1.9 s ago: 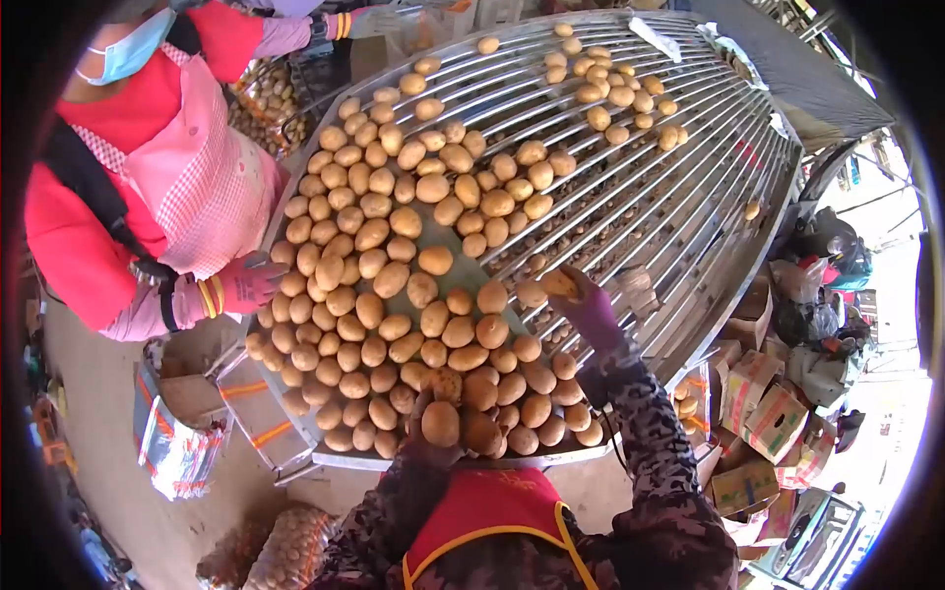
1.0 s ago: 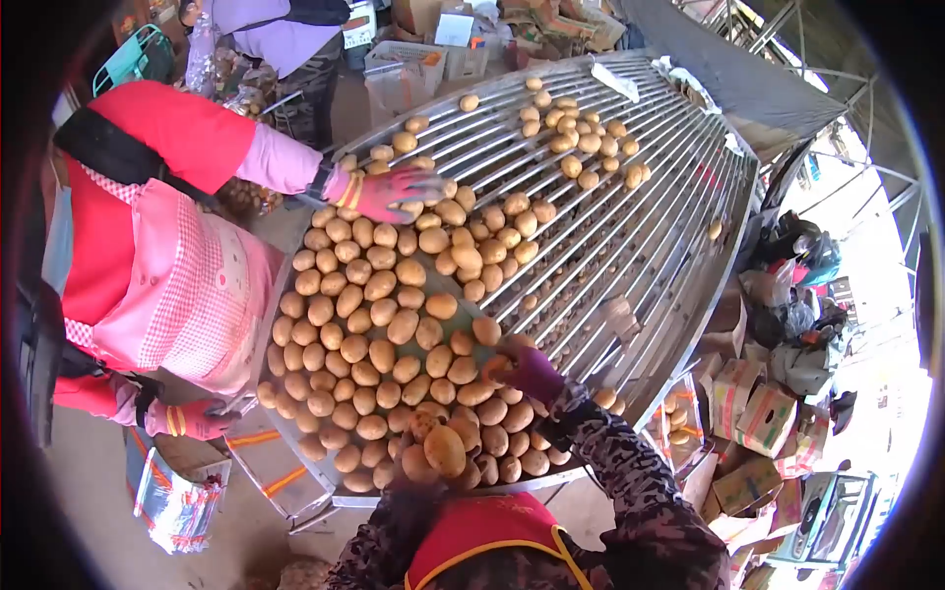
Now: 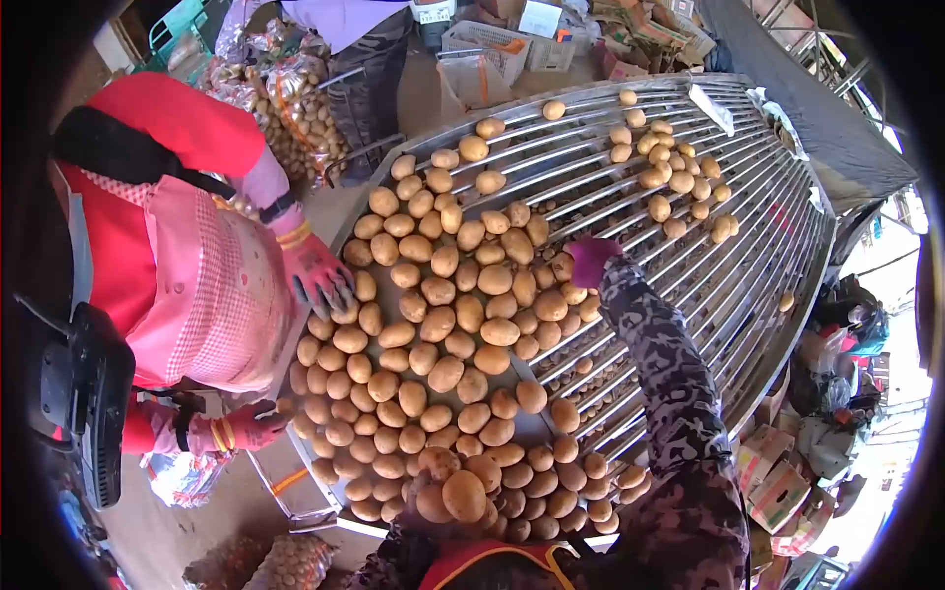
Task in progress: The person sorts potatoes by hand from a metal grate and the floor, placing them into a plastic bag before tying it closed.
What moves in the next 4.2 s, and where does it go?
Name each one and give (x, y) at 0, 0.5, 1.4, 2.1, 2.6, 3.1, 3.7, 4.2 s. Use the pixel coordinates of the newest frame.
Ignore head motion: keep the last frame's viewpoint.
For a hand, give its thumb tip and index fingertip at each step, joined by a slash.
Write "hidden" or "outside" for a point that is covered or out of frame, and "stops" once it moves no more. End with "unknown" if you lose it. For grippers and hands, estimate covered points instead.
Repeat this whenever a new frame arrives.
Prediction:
handful of large potatoes: (455, 491) (460, 496) (429, 512) (442, 504) (448, 497) (457, 512) outside (648, 573)
blemished potato: (439, 463) (446, 469) (417, 485) (428, 479) (435, 470) (447, 486) (620, 570) (654, 556)
handful of brown potatoes: hidden hidden hidden hidden (547, 361) (588, 486) (653, 582) (735, 538)
left hand: (428, 474)/(449, 470) (435, 477)/(451, 468) (410, 495)/(437, 487) (413, 490)/(434, 485) (450, 501)/(449, 472) (432, 488)/(464, 494) outside (651, 581)/(656, 566)
right hand: (575, 278)/(573, 251) (581, 354)/(577, 339) (545, 408)/(541, 382) (611, 271)/(622, 246) (570, 364)/(558, 327) (604, 483)/(588, 448) (670, 582)/(654, 556) (688, 558)/(701, 535)

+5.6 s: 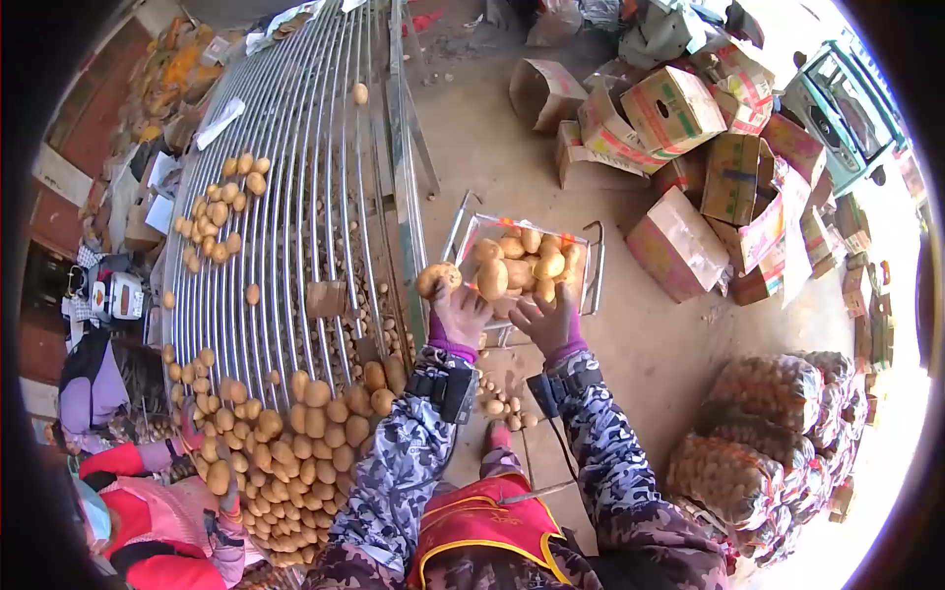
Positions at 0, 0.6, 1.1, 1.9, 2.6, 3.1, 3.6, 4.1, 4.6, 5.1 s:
blemished potato: (439, 280) (405, 429) (359, 494) (96, 424) hidden hidden hidden hidden hidden hidden
empty metal bag stand: hidden hidden hidden hidden (496, 542) (547, 497) (607, 490) (705, 461) (695, 478) (654, 480)
left hand: (439, 284)/(458, 277) (405, 442)/(411, 426) (312, 534)/(313, 524) (304, 533)/(281, 525) (339, 581)/(326, 570) outside outside outside outside (500, 540)/(494, 526)
right hand: (564, 287)/(543, 286) (423, 434)/(413, 415) (356, 497)/(351, 480) (157, 473)/(157, 462) outside/(499, 575) (535, 508)/(549, 494) (603, 561)/(616, 550) (705, 494)/(711, 493) (670, 521)/(668, 524) (588, 513)/(595, 501)

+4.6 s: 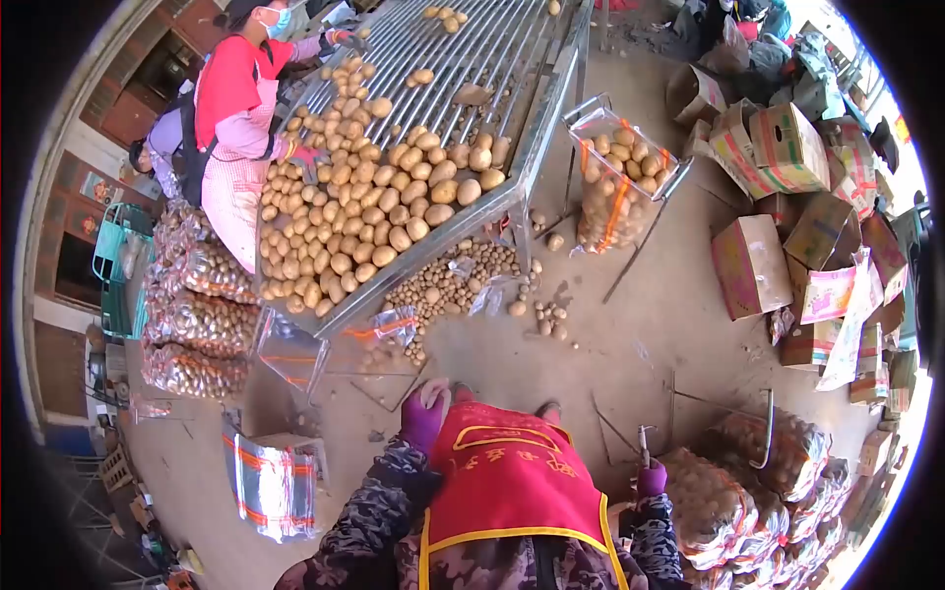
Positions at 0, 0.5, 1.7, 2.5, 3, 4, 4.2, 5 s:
empty metal bag stand: (687, 420) (685, 469) stops
handful of four potatoes: hidden hidden (528, 314) (522, 314) (510, 310) (512, 319) (512, 319) (506, 305)
left hand: (443, 391)/(442, 381) (481, 358)/(484, 345) (513, 292)/(514, 299) (484, 288)/(490, 294) (488, 304)/(486, 303) (497, 320)/(499, 305) (478, 308)/(473, 294) (415, 256)/(409, 245)
right hand: (642, 456)/(638, 461) (578, 369)/(590, 360) (531, 296)/(518, 308) (523, 302)/(515, 313) (524, 291)/(504, 300) (525, 303)/(506, 314) (527, 302)/(505, 310) (522, 293)/(508, 302)

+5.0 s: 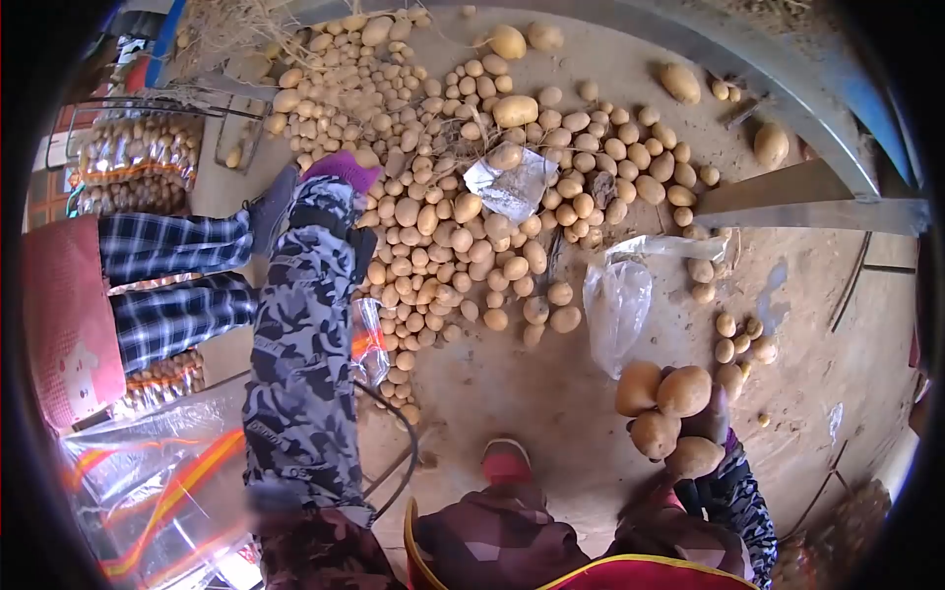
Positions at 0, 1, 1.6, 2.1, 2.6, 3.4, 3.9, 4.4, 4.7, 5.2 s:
handful of four potatoes: (669, 416) (637, 395) (671, 416) (747, 464) hidden hidden hidden hidden hidden hidden
handful of three potatoes: hidden (321, 258) (354, 310) (682, 430) hidden hidden hidden hidden hidden hidden
left hand: (363, 165)/(344, 138) (329, 248)/(321, 226) (306, 282)/(369, 270) (667, 367)/(707, 386) unknown
right hand: (734, 387)/(674, 400) (695, 372)/(644, 383) (736, 385)/(666, 388) (800, 436)/(763, 434) unknown

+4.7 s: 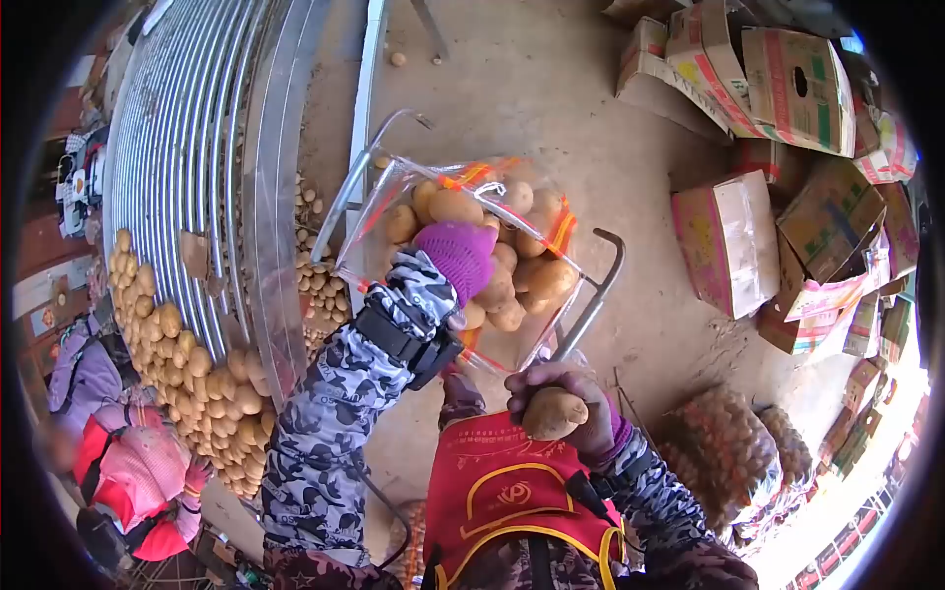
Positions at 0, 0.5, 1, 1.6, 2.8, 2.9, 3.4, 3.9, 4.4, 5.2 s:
oblong brown potato: (554, 414) (568, 402) (545, 360) (439, 376) hidden hidden hidden hidden hidden hidden
oval golden potato: hidden (480, 256) (448, 347) hidden hidden hidden hidden hidden hidden hidden
potato with a long sprout: (429, 287) (429, 287) (429, 287) (429, 287) (429, 287) (429, 287) (429, 287) (426, 286) (438, 277) (462, 262)
handful of pale potatoes: hidden hidden hidden hidden hidden hidden hidden hidden (437, 255) (404, 227)
left hand: (499, 255)/(487, 230) (505, 272)/(497, 256) (408, 339)/(452, 296) (398, 439)/(373, 360) (427, 434)/(432, 424) (421, 432)/(423, 418) (450, 376)/(455, 369) (405, 364)/(410, 357) (380, 292)/(373, 271) (389, 267)/(383, 246)
right hand: (574, 374)/(532, 376) (608, 361)/(552, 360) (581, 393)/(543, 315) (461, 389)/(456, 345) (456, 430)/(450, 430) (439, 426)/(435, 425) (481, 363)/(488, 349) (425, 304)/(418, 290) (442, 262)/(435, 248) (400, 253)/(398, 232)

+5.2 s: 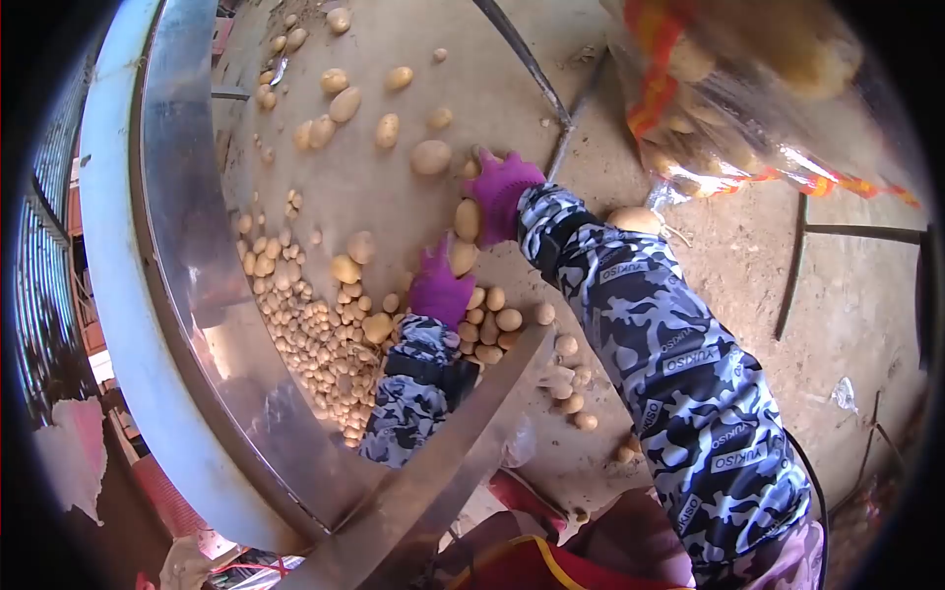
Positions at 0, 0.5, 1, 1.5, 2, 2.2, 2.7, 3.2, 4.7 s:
handful of pale potatoes: (480, 174) (654, 342) (694, 376) (647, 427) (670, 401) (678, 401) (666, 403) (728, 386) hidden
pair of small yellow potatoes: (464, 239) (537, 486) (620, 453) (653, 460) (677, 438) (684, 438) (669, 440) (721, 426) hidden
pair of pink and yellow potatoes: (353, 258) (353, 258) (353, 258) (353, 258) (356, 242) (357, 256) (406, 380) (672, 451) hidden
left hand: (471, 274)/(446, 232) (545, 461)/(565, 467) (602, 419)/(631, 421) (576, 506)/(599, 478) (375, 241)/(336, 228) (375, 237)/(359, 235) (419, 378)/(397, 355) (591, 393)/(670, 423) unknown
right hand: (486, 235)/(470, 191) (704, 338)/(628, 324) (744, 354)/(676, 347) (687, 385)/(631, 395) (712, 369)/(645, 373) (719, 377)/(650, 375) (715, 364)/(644, 368) (783, 358)/(719, 343) unknown

